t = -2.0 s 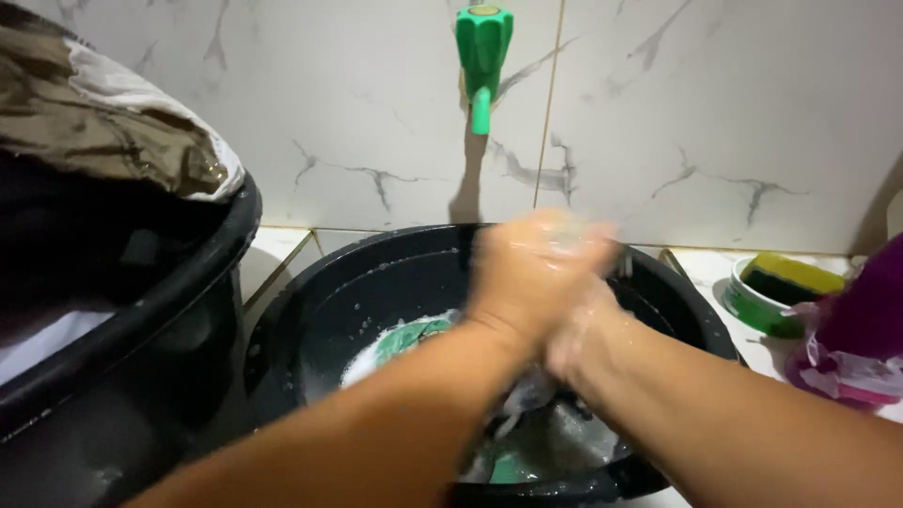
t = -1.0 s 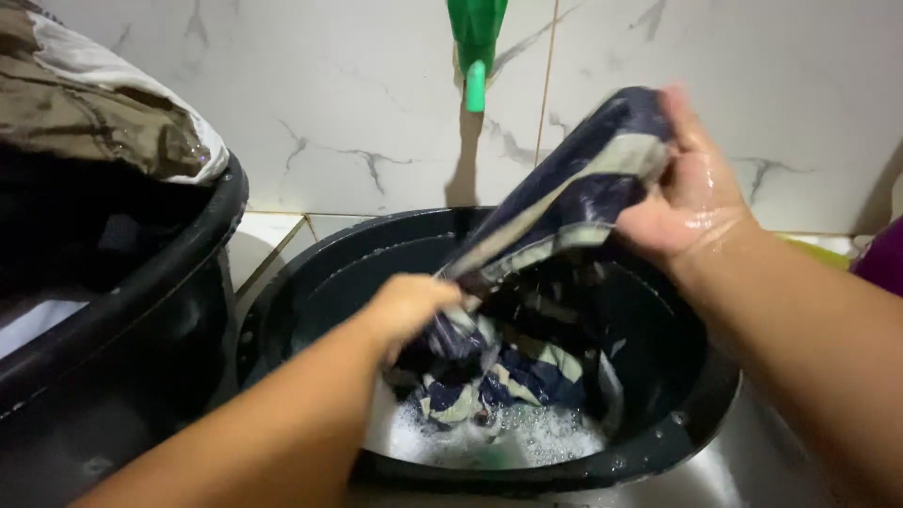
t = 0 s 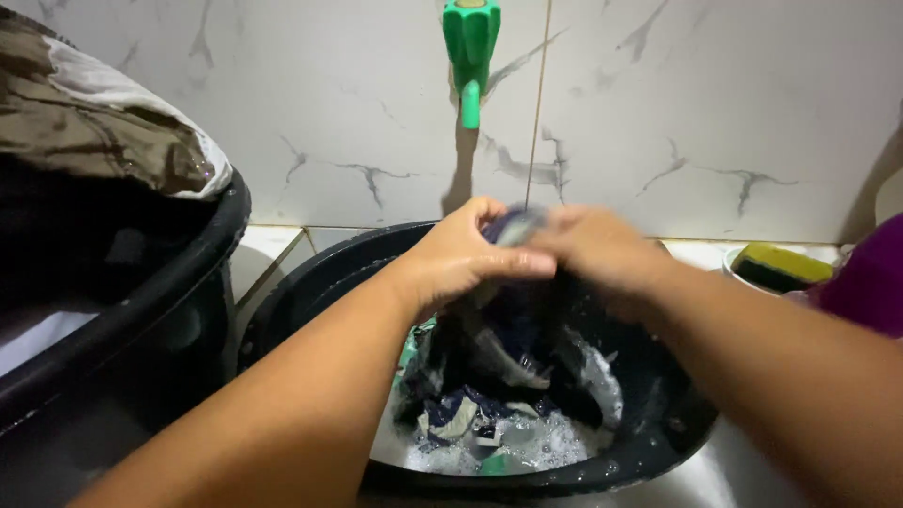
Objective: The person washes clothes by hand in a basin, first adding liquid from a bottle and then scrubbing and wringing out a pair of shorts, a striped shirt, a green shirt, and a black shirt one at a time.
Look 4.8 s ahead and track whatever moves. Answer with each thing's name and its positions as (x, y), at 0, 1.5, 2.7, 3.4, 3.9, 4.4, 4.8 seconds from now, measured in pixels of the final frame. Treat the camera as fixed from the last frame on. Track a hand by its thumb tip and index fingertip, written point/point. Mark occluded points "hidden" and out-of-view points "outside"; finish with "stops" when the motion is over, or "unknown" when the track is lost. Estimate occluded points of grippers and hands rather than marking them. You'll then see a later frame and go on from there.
navy and beige striped shirt: (501, 332) (497, 393) (514, 350) (512, 316) (516, 325) (516, 317) (511, 351)
left hand: (541, 259)/(509, 239) (511, 352)/(518, 345) (516, 170)/(513, 180) (460, 156)/(494, 165) (455, 231)/(430, 218) (440, 196)/(476, 204) (530, 224)/(511, 223)
right hand: (514, 260)/(506, 249) (508, 384)/(501, 327) (491, 313)/(518, 333) (538, 241)/(515, 262) (536, 171)/(499, 212) (641, 166)/(571, 188) (522, 246)/(502, 257)

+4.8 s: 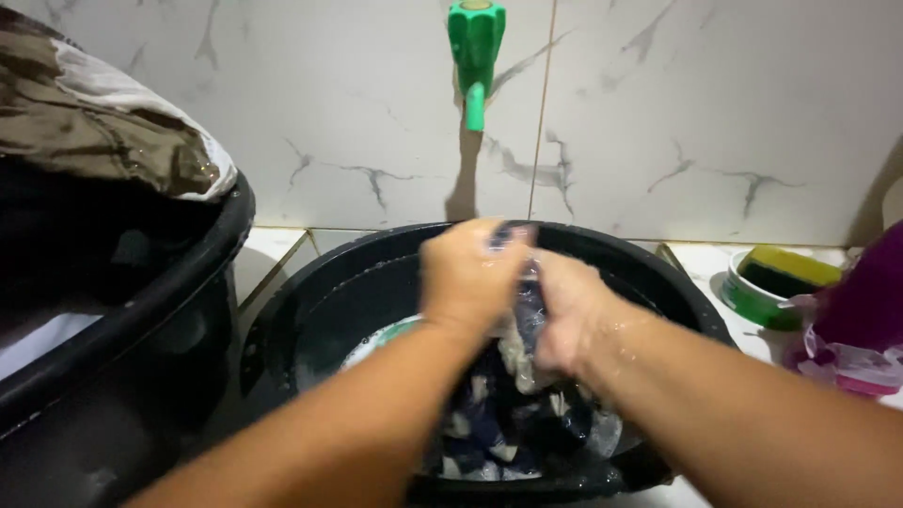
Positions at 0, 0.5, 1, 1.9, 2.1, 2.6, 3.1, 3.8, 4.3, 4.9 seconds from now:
navy and beige striped shirt: (511, 360) (522, 372) (582, 381) (523, 334) (513, 326) (515, 351) (508, 335) (532, 344) (462, 331) (488, 394)
left hand: (531, 228)/(512, 226) (497, 385)/(468, 294) (654, 190)/(651, 243) (471, 334)/(464, 324) (453, 202)/(476, 210) (497, 218)/(479, 226) (512, 217)/(519, 238) (502, 353)/(480, 356) (659, 244)/(629, 285) (453, 353)/(452, 332)
right hand: (523, 250)/(502, 262) (558, 237)/(524, 291) (613, 241)/(598, 233) (583, 171)/(571, 177) (604, 183)/(578, 189) (527, 223)/(522, 248) (497, 217)/(520, 170) (552, 211)/(531, 236) (526, 232)/(497, 254) (534, 314)/(518, 351)

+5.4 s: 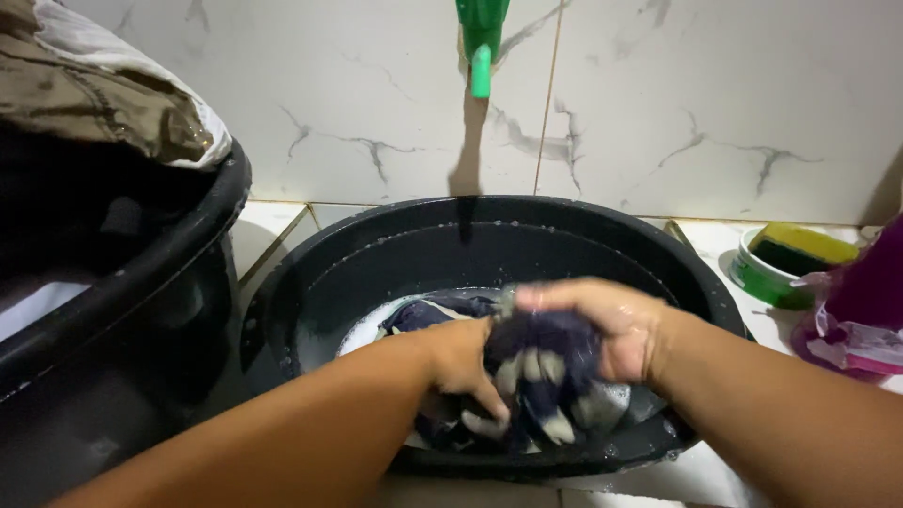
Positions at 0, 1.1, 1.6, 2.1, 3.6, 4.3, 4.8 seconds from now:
navy and beige striped shirt: (529, 367) (518, 322) (541, 317) (488, 327) (511, 335) (547, 355) (513, 356)
left hand: (494, 414)/(494, 348) (557, 334)/(500, 295) (531, 147)/(559, 163) (460, 218)/(450, 233) (476, 323)/(440, 255) (614, 172)/(591, 193) (470, 340)/(473, 292)
right hand: (524, 299)/(513, 318) (570, 169)/(547, 197) (571, 225)/(554, 244) (528, 272)/(556, 252) (581, 222)/(540, 288) (532, 202)/(503, 220) (534, 263)/(533, 300)

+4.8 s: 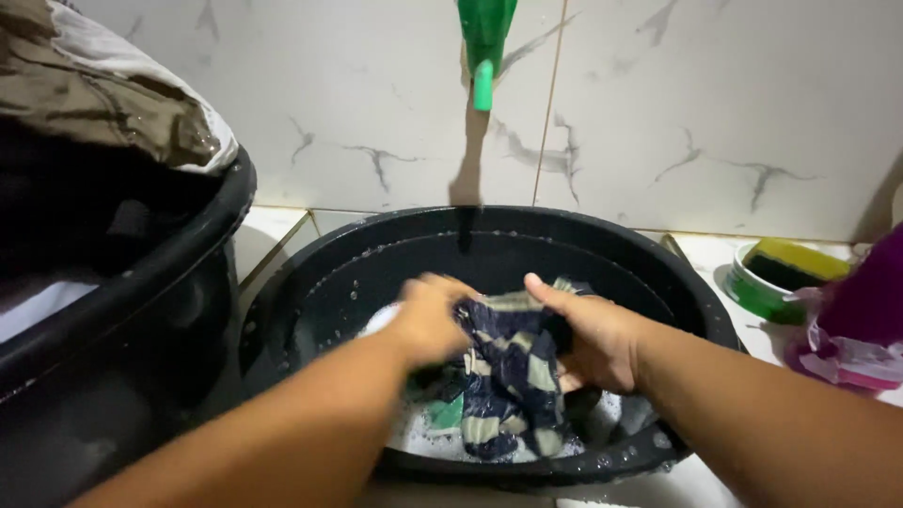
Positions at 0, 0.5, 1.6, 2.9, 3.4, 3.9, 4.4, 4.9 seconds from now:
navy and beige striped shirt: (511, 367) (569, 366) (513, 303) (531, 313) (514, 356) (521, 392) (547, 336) (570, 368)
left hand: (468, 350)/(471, 302) (594, 175)/(624, 213) (461, 200)/(489, 207) (449, 208)/(475, 223) (486, 286)/(458, 293) (544, 331)/(528, 323) (560, 216)/(542, 195) (639, 162)/(639, 177)
right hand: (533, 274)/(531, 311) (598, 200)/(548, 225) (626, 171)/(583, 180) (632, 191)/(636, 184) (537, 237)/(547, 249) (512, 344)/(506, 305) (599, 199)/(587, 211) (592, 234)/(558, 231)

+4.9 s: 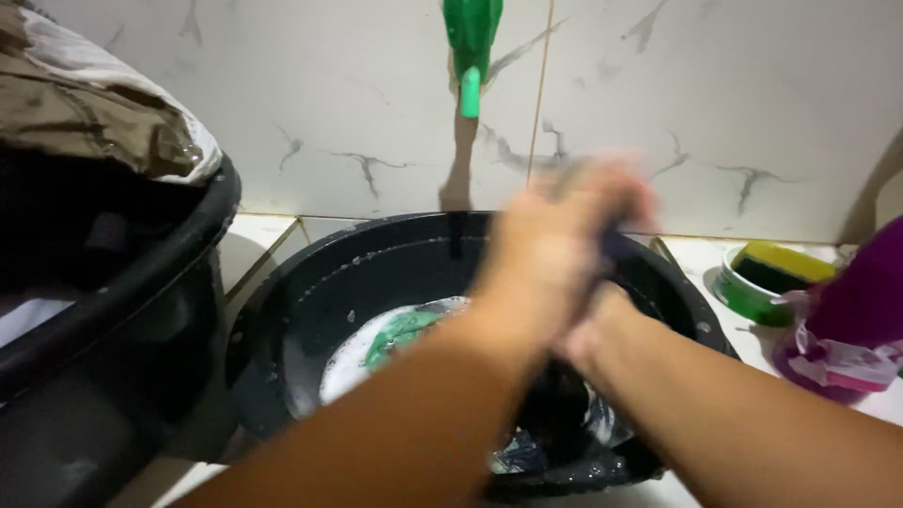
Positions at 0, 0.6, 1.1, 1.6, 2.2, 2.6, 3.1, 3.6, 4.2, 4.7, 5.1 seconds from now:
navy and beige striped shirt: (564, 374) (515, 347) (544, 267) (560, 379) (515, 392) (530, 293) (528, 376) (522, 327) (546, 315) (514, 357) (513, 287)
left hand: (633, 166)/(633, 180) (508, 189)/(514, 185) (504, 306)/(501, 294) (591, 165)/(611, 217) (471, 365)/(473, 363) (464, 331)/(465, 317) (587, 194)/(568, 220) (543, 213)/(525, 173) (555, 121)/(590, 161) (434, 240)/(437, 262) (451, 142)/(484, 180)
right hand: (586, 237)/(552, 234) (464, 328)/(471, 337) (603, 79)/(547, 93) (557, 213)/(531, 227) (538, 370)/(544, 356) (545, 182)/(511, 160) (586, 197)/(565, 204) (476, 236)/(475, 253) (555, 242)/(528, 248) (558, 331)/(569, 318) (557, 229)/(542, 255)

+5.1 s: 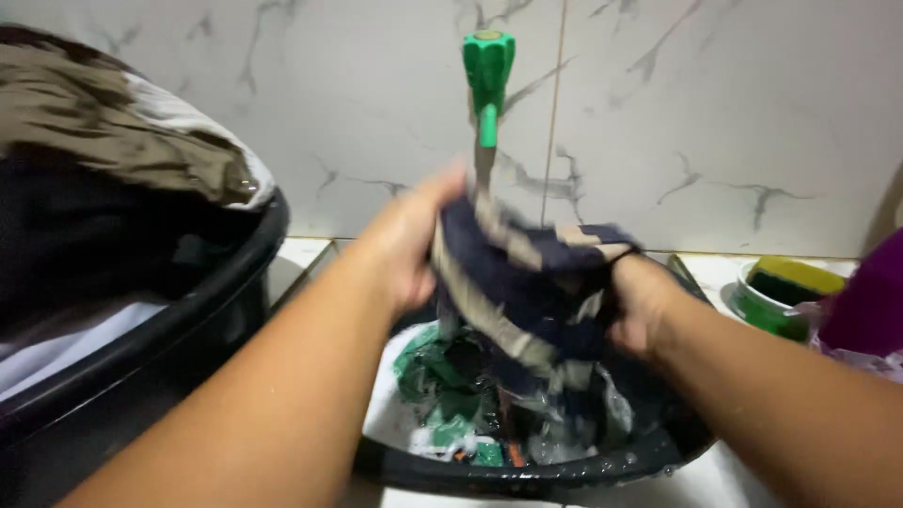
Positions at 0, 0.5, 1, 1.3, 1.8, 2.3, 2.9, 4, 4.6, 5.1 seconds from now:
navy and beige striped shirt: (525, 303) (528, 294) (503, 289) (501, 276) (362, 229) (3, 306) (137, 288) stops
green shirt: (444, 384) (444, 384) (444, 384) (444, 384) (444, 384) (444, 384) (444, 384) (500, 380) (608, 304) (541, 358)
left hand: (467, 174)/(497, 207) (474, 262)/(514, 272) (425, 262)/(465, 336) (448, 215)/(486, 230) (271, 143)/(343, 197) outside (187, 208)/(104, 126) (544, 301)/(538, 307) (494, 281)/(501, 288) (528, 254)/(510, 265)
right hand: (569, 250)/(554, 275) (542, 220)/(514, 235) (554, 225)/(527, 221) (517, 217)/(507, 218) (429, 183)/(377, 216) (47, 284)/(58, 263) (389, 330)/(368, 288) (524, 363)/(523, 313) (690, 116)/(636, 146) (566, 228)/(550, 245)

